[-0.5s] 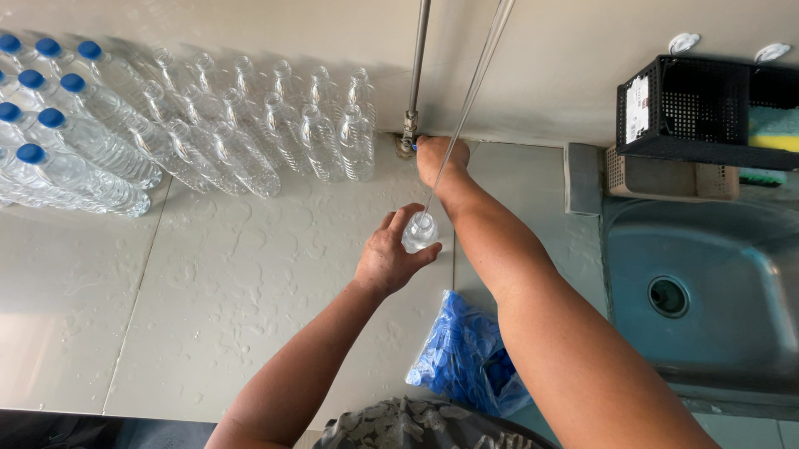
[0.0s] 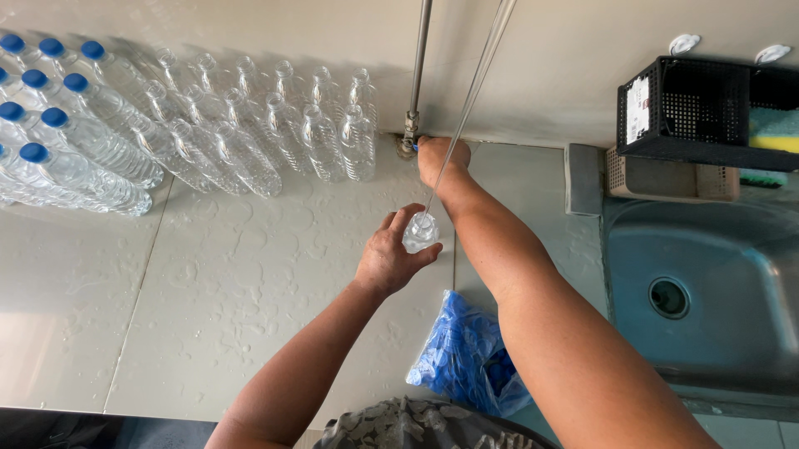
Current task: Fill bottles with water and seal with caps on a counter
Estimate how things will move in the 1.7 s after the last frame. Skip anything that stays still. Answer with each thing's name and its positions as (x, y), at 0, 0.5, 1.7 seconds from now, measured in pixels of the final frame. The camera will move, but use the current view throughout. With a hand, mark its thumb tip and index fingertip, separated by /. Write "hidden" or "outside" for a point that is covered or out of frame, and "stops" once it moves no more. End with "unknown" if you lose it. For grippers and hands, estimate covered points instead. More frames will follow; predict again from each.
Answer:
clear plastic bottle: (421, 232) (421, 232) (412, 266)
blue valve lever: (421, 142) (423, 150) (446, 167)
left hand: (439, 248)/(422, 208) (440, 248)/(421, 208) (432, 283)/(414, 242)
right hand: (430, 160)/(428, 151) (417, 179)/(429, 155) (496, 358)/(502, 356)

